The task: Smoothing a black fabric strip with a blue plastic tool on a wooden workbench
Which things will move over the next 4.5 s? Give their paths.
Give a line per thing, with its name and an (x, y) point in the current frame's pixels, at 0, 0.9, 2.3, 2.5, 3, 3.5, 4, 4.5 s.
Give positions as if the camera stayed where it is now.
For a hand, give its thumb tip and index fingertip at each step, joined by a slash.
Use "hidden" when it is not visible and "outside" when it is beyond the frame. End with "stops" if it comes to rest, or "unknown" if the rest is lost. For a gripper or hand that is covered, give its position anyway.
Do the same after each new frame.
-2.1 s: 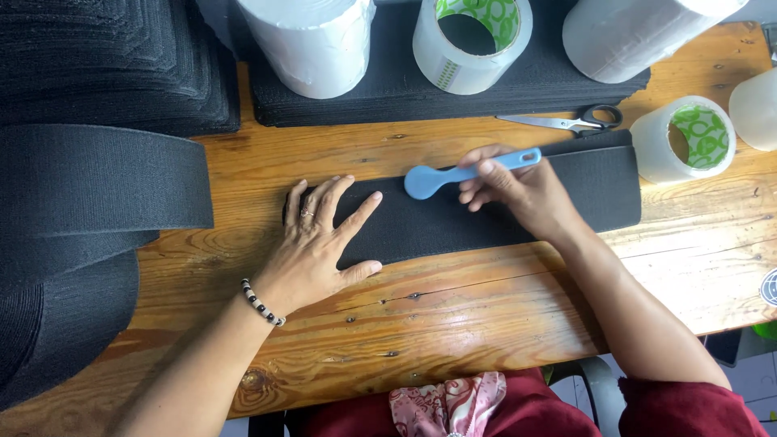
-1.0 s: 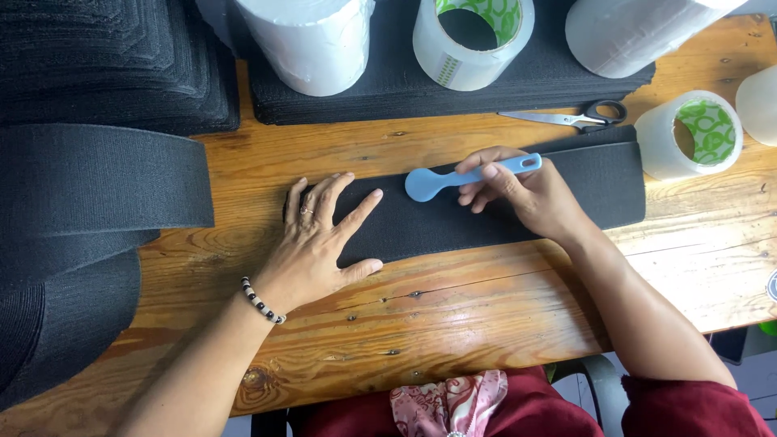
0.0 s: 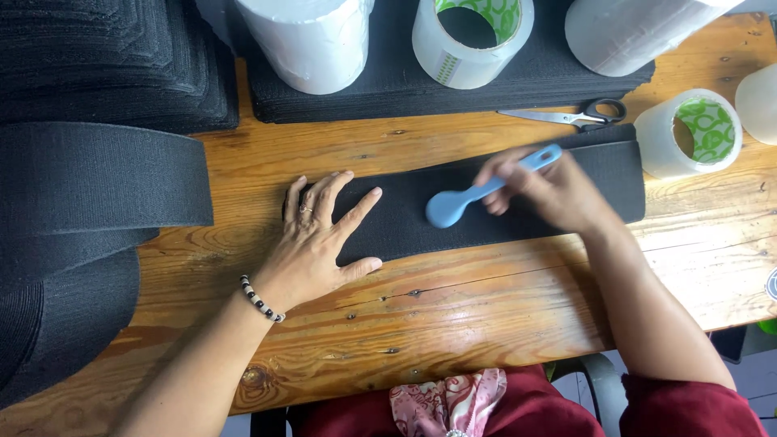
blue plastic brush: (490, 186) (527, 197) (485, 157) (485, 155) (457, 177) (448, 194) (672, 122) (587, 148)
black fabric strip: (475, 206) (475, 206) (475, 206) (475, 206) (475, 206) (475, 206) (475, 206) (459, 201)
left hand: (381, 260)/(379, 191) (380, 260)/(378, 192) (381, 260)/(378, 192) (380, 260)/(379, 192) (381, 261)/(367, 182) (377, 259)/(370, 188) (374, 261)/(369, 188) (361, 255)/(356, 183)
right hand: (498, 168)/(480, 183) (533, 173)/(524, 196) (506, 150)/(486, 151) (508, 150)/(484, 149) (472, 171)/(450, 171) (469, 184)/(440, 193) (646, 122)/(614, 144) (556, 208)/(555, 122)

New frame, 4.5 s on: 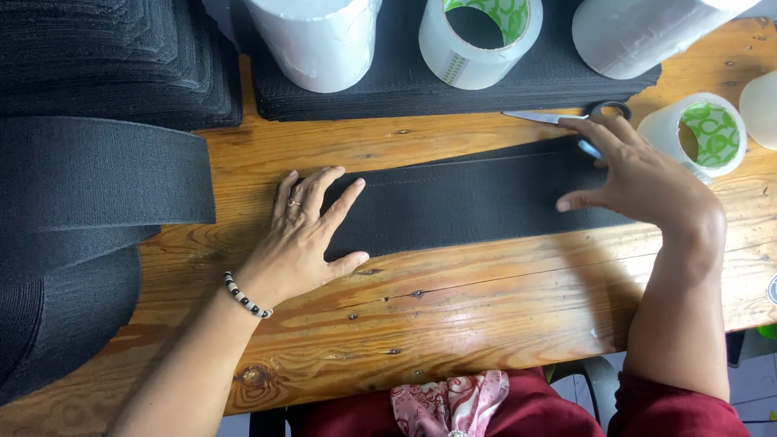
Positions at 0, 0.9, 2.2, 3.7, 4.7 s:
blue plastic brush: (592, 151) (632, 168) (489, 173) (486, 163) (455, 176)
left hand: (364, 255)/(361, 183) (363, 251)/(359, 182) (381, 253)/(382, 190) (375, 252)/(362, 180) (381, 260)/(364, 179)
right hand: (560, 210)/(561, 124) (548, 226)/(550, 122) (519, 163)/(506, 169) (515, 149)/(493, 159) (477, 162)/(458, 167)

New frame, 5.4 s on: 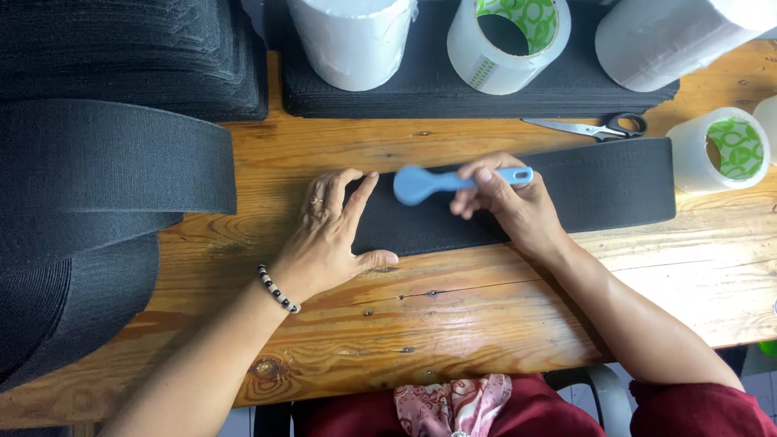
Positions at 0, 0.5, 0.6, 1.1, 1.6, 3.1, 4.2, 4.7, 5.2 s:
blue plastic brush: (458, 182) (452, 181) (444, 217) (440, 221) (436, 192) (412, 191) (394, 213) (382, 224) (378, 200)
left hand: (398, 259)/(375, 173) (398, 260)/(375, 175) (399, 262)/(376, 176) (398, 263)/(376, 174) (399, 265)/(374, 173) (330, 215)/(335, 179) (336, 245)/(338, 184) (330, 247)/(335, 161) (333, 247)/(327, 144)
right hand: (479, 170)/(461, 175) (476, 173)/(459, 179) (457, 204)/(447, 212) (458, 203)/(447, 216) (456, 177)/(442, 188) (429, 189)/(414, 196) (410, 207)/(397, 213) (394, 216)/(383, 222) (389, 193)/(376, 199)

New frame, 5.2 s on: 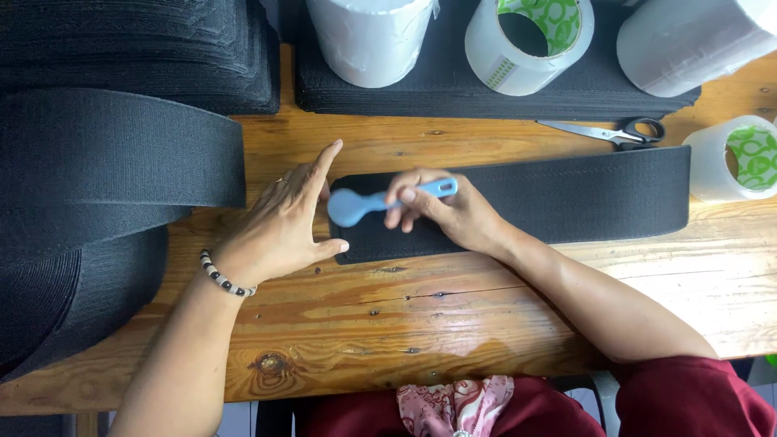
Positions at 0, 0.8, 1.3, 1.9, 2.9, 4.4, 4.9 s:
blue plastic brush: (387, 200) (384, 209) (383, 201) (392, 190) (395, 214) (411, 244) (398, 209)
left hand: (340, 246)/(337, 142) (339, 246)/(336, 139) (342, 247)/(335, 139) (341, 249)/(343, 177) (354, 268)/(347, 180) (351, 256)/(350, 172) (355, 256)/(339, 139)
right hand: (399, 194)/(385, 199) (397, 200)/(384, 209) (395, 195)/(382, 200) (405, 185)/(391, 189) (404, 202)/(392, 215) (418, 232)/(409, 246) (409, 201)/(397, 210)

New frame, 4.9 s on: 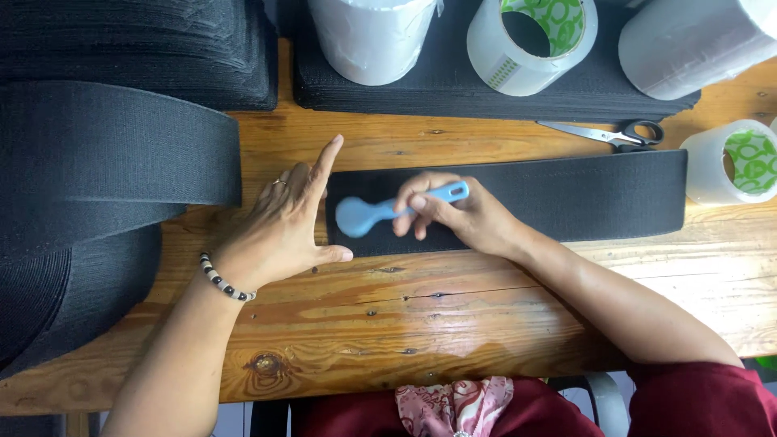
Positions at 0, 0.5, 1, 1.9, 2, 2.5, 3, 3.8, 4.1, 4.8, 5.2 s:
blue plastic brush: (397, 208) (383, 205) (387, 203) (429, 242) (429, 220) (425, 211) (437, 192) (440, 180) (425, 200) (408, 187) (391, 166)
left hand: (353, 255)/(338, 135) (351, 258)/(337, 135) (351, 256)/(347, 177) (359, 270)/(350, 179) (359, 258)/(350, 178) (360, 255)/(351, 167) (357, 255)/(350, 166) (358, 252)/(350, 165) (360, 254)/(351, 164) (362, 256)/(343, 147) (362, 258)/(346, 148)
right hand: (409, 200)/(396, 209) (391, 191)/(380, 202) (395, 190)/(383, 202) (441, 231)/(426, 241) (443, 208)/(427, 218) (442, 205)/(427, 209) (454, 188)/(437, 193) (458, 181)/(438, 185) (444, 199)/(424, 197) (425, 180)/(406, 185) (405, 158)/(389, 162)

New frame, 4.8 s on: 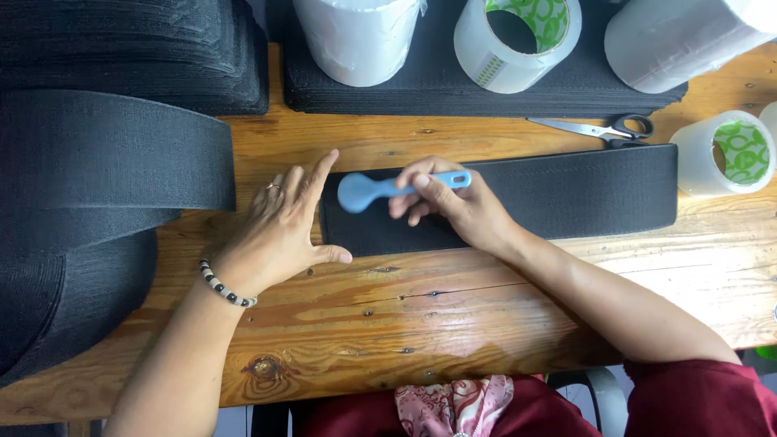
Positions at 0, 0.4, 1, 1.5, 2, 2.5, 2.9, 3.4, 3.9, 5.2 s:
blue plastic brush: (399, 187) (381, 166) (376, 165) (379, 181) (374, 197) (376, 191) (391, 233) (411, 192) (412, 194) (435, 162)
left hand: (356, 256)/(334, 149) (356, 258)/(337, 150) (356, 257)/(325, 142) (359, 258)/(323, 140) (355, 259)/(336, 170) (352, 275)/(337, 173) (344, 270)/(339, 172) (341, 242)/(338, 171) stops
right hand: (415, 179)/(398, 185) (395, 157)/(380, 162) (390, 159)/(374, 165) (394, 163)/(378, 176) (385, 179)/(370, 194) (385, 175)/(370, 189) (400, 215)/(386, 233) (425, 189)/(409, 192) (425, 189)/(411, 197) (457, 150)/(438, 156)

